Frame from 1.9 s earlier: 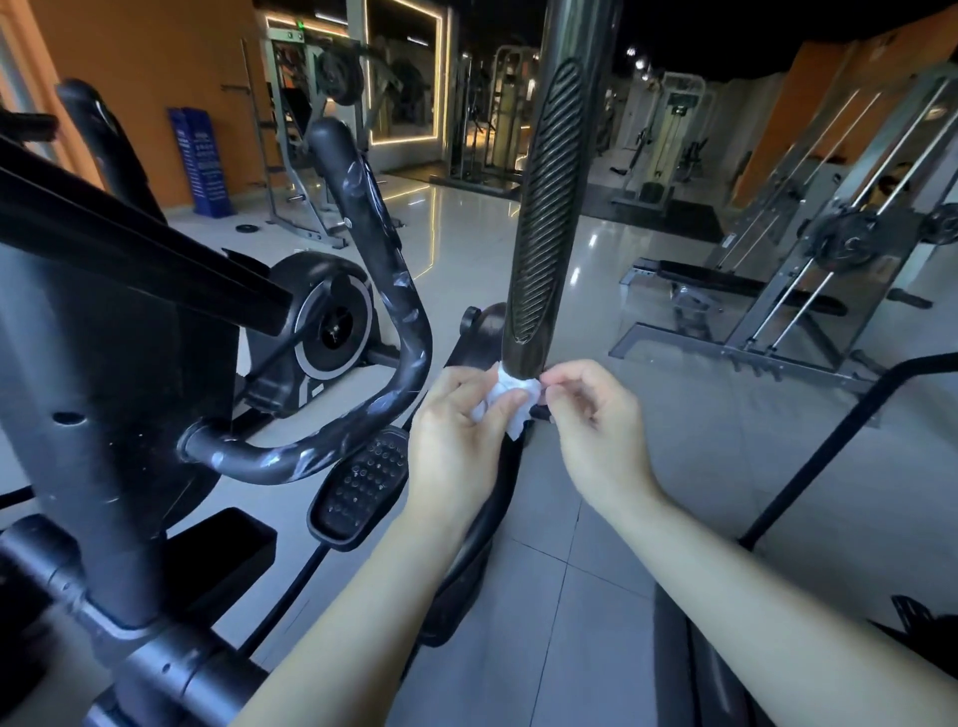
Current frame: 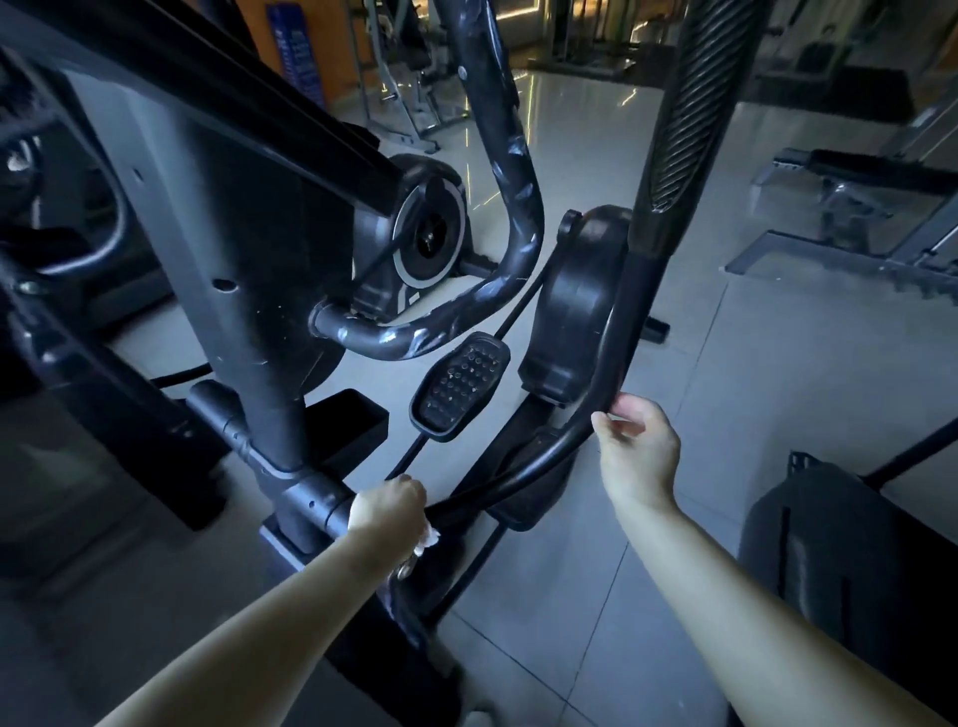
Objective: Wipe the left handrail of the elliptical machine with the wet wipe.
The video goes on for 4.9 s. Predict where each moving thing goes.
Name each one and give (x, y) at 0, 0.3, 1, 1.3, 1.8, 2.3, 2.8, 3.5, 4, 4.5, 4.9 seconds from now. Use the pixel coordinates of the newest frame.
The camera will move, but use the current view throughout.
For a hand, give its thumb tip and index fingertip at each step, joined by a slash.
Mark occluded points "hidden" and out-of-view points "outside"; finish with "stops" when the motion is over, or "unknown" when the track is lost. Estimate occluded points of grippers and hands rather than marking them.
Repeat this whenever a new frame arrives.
white wet wipe: (427, 538) (464, 504) (666, 306) (632, 384) (621, 395) (616, 411) (618, 434) (638, 469) (598, 443) (277, 449) (76, 406)
crumpled white wipe: hidden hidden (551, 378) (565, 361) (563, 349) (565, 349) (551, 375) (578, 465) (546, 452) (214, 468) (136, 404)
left hand: (436, 524)/(419, 518) (473, 478)/(464, 495) (585, 373)/(582, 350) (599, 353)/(613, 347) (608, 349)/(601, 342) (607, 347)/(599, 343) (585, 374)/(582, 369) (637, 461)/(622, 470) (622, 440)/(609, 420) (261, 436)/(247, 461) (43, 372)/(44, 397)

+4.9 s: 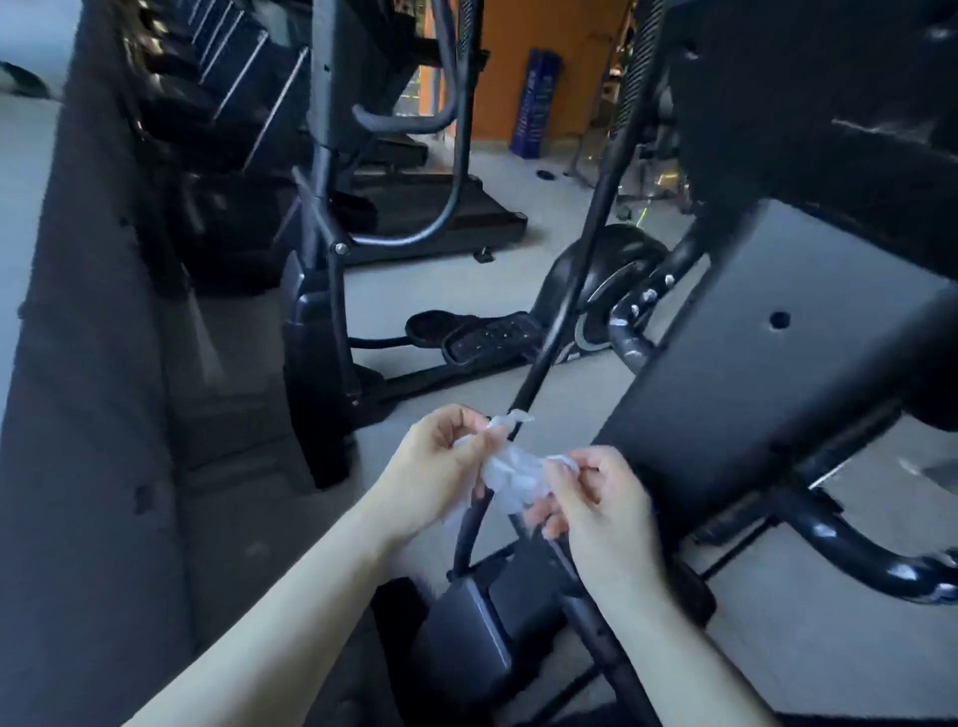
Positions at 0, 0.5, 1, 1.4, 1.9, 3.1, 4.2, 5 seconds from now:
white wet wipe: (516, 469) (463, 399) (485, 324) (489, 254) (565, 155) outside outside outside
crumpled white wipe: (643, 535) (522, 403) (447, 322) (468, 229) (542, 147) outside outside outside
left hand: (504, 423)/(491, 446) (449, 379)/(442, 401) (478, 329)/(476, 326) (486, 234)/(485, 232) (557, 151)/(563, 151) outside outside outside
right hand: (552, 467)/(556, 471) (498, 385)/(514, 385) (481, 327)/(476, 327) (498, 265)/(490, 263) (562, 168)/(561, 159) outside outside outside

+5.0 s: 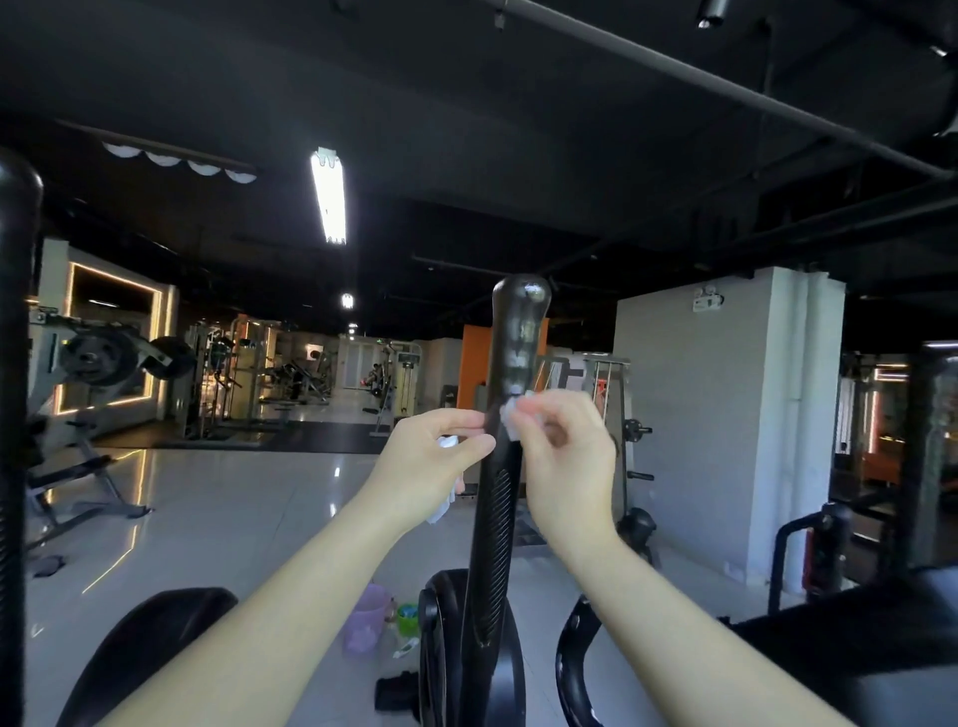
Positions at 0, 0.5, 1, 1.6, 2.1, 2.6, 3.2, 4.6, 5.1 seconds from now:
white wet wipe: (512, 415) (508, 405) (503, 353) (531, 390) (518, 459) (517, 505) (511, 609) (499, 554) (502, 322)
crumpled white wipe: (445, 492) (440, 501) (437, 500) (440, 519) (435, 573) (429, 606) (437, 642) (437, 571) (454, 338)
left hand: (484, 436)/(483, 416) (480, 447)/(482, 428) (481, 447)/(481, 432) (482, 465)/(479, 444) (475, 520)/(477, 504) (472, 547)/(472, 526) (473, 574)/(473, 555) (482, 553)/(483, 543) (497, 320)/(493, 317)
right hand: (515, 418)/(514, 415) (507, 427)/(499, 426) (510, 363)/(502, 365) (535, 400)/(527, 388) (533, 453)/(529, 440) (526, 510)/(517, 509) (514, 614)/(508, 607) (513, 562)/(510, 555) (572, 358)/(570, 326)

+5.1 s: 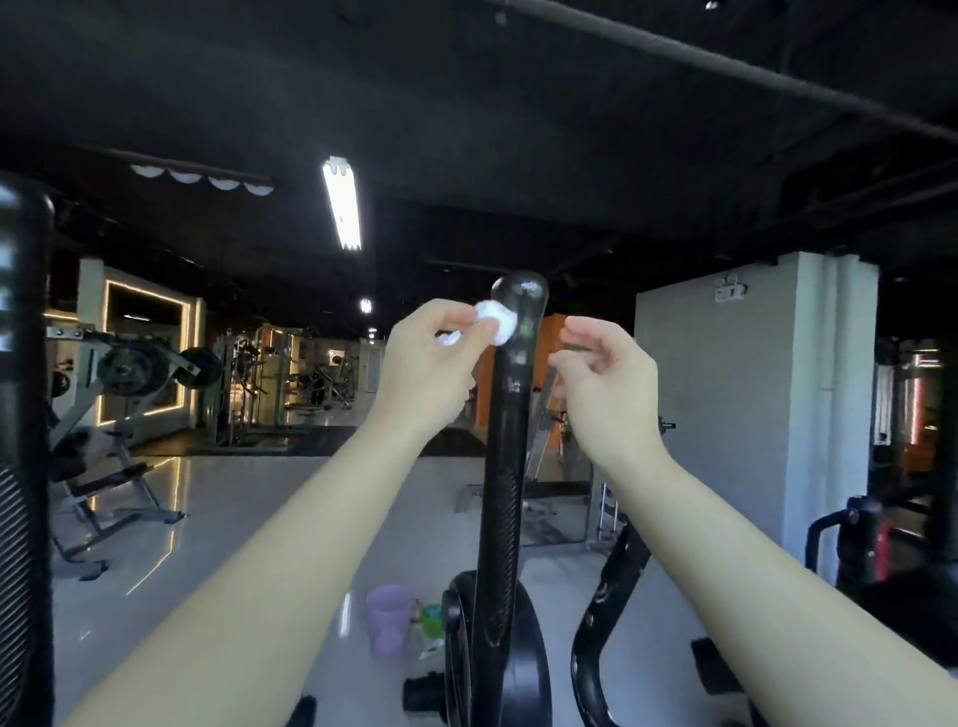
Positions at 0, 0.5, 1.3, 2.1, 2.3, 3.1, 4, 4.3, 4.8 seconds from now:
white wet wipe: (497, 319) (534, 271) (494, 294) (503, 390) (499, 361) (490, 383) (489, 475) (478, 601) (481, 608)
crumpled white wipe: (449, 337) (492, 271) (459, 318) (464, 402) (453, 373) (471, 432) (454, 523) (433, 640) (439, 659)
left hand: (491, 318)/(487, 315) (534, 265)/(546, 263) (498, 299)/(499, 298) (508, 391)/(508, 391) (503, 355)/(504, 348) (497, 371)/(493, 379) (495, 468)/(483, 479) (491, 598)/(471, 602) (485, 609)/(472, 609)
right hand: (569, 353)/(566, 321) (554, 314)/(546, 282) (554, 329)/(541, 287) (554, 392)/(537, 366) (549, 407)/(534, 382) (549, 446)/(527, 416) (544, 480)/(530, 434) (543, 513)/(526, 455) (539, 554)/(528, 493)

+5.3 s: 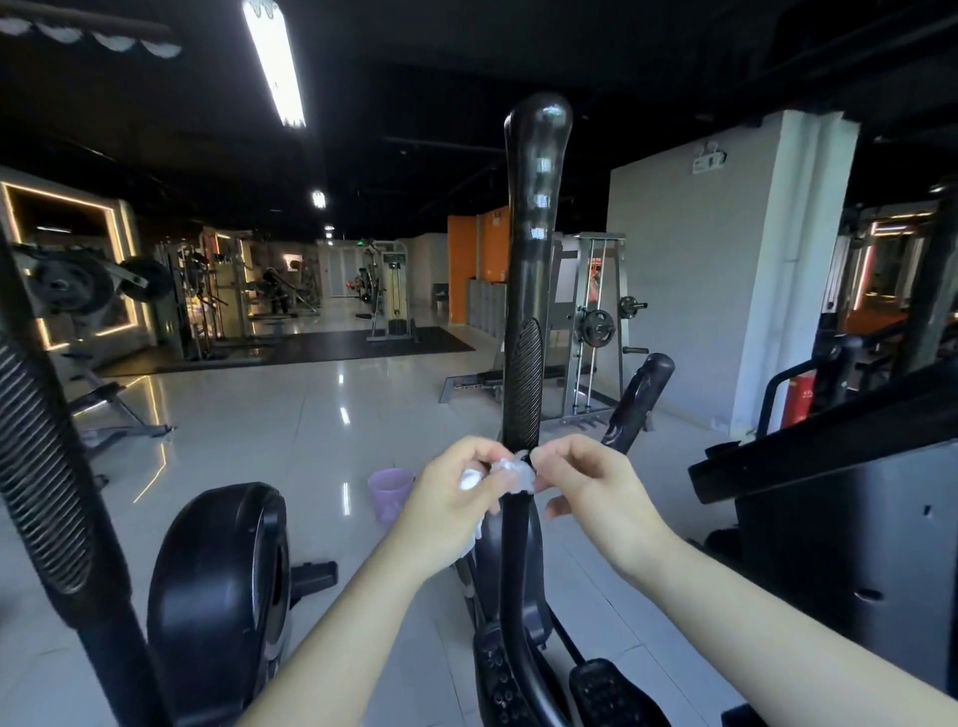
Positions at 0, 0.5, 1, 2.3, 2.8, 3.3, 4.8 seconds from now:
white wet wipe: (513, 475) (547, 328) (511, 473) (539, 479) (512, 537) (524, 573) (515, 639)
crumpled white wipe: (472, 483) (461, 499) (466, 526) (469, 540) (468, 561) (472, 626) (465, 592)
left hand: (508, 465)/(508, 468) (488, 442)/(489, 428) (494, 469)/(503, 463) (493, 486)/(505, 477) (493, 511)/(498, 501) (519, 574)/(520, 564) (495, 585)/(497, 579)
right hand: (540, 461)/(533, 469) (567, 327)/(554, 320) (518, 489)/(507, 477) (550, 487)/(543, 479) (517, 556)/(524, 559) (544, 560)/(543, 573) (525, 642)/(521, 661)

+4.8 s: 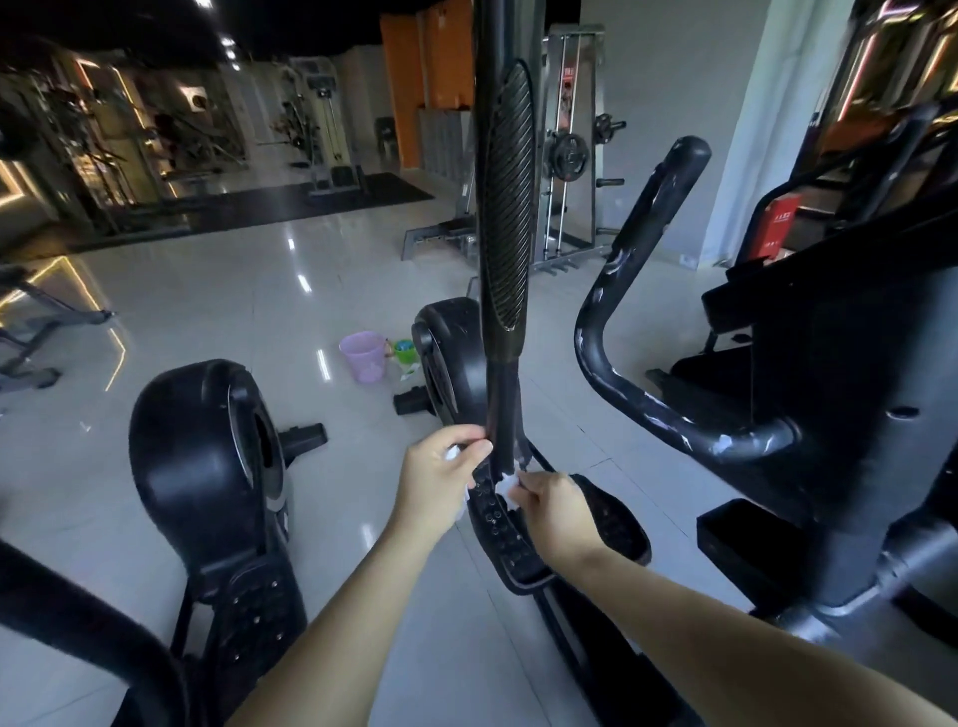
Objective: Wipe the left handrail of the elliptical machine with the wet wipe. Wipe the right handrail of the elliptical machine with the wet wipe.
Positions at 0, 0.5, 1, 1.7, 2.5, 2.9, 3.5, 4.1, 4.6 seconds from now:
white wet wipe: (509, 489) (506, 461) (581, 582) (610, 599) (520, 503) (505, 534) (472, 612) (407, 497) (442, 460)
crumpled white wipe: (452, 453) (462, 491) (489, 531) (490, 530) (473, 515) (470, 603) (451, 710) hidden hidden
left hand: (485, 442)/(486, 437) (488, 474)/(489, 469) (509, 515)/(501, 502) (511, 511)/(506, 504) (499, 504)/(500, 503) (479, 542)/(491, 552) (452, 624)/(454, 631) (392, 510)/(392, 510) (431, 464)/(424, 464)
right hand: (519, 489)/(517, 508) (522, 462)/(526, 489) (612, 589)/(582, 568) (640, 613)/(614, 591) (539, 507)/(542, 520) (498, 524)/(518, 540) (481, 607)/(498, 624) (428, 489)/(414, 483) unknown

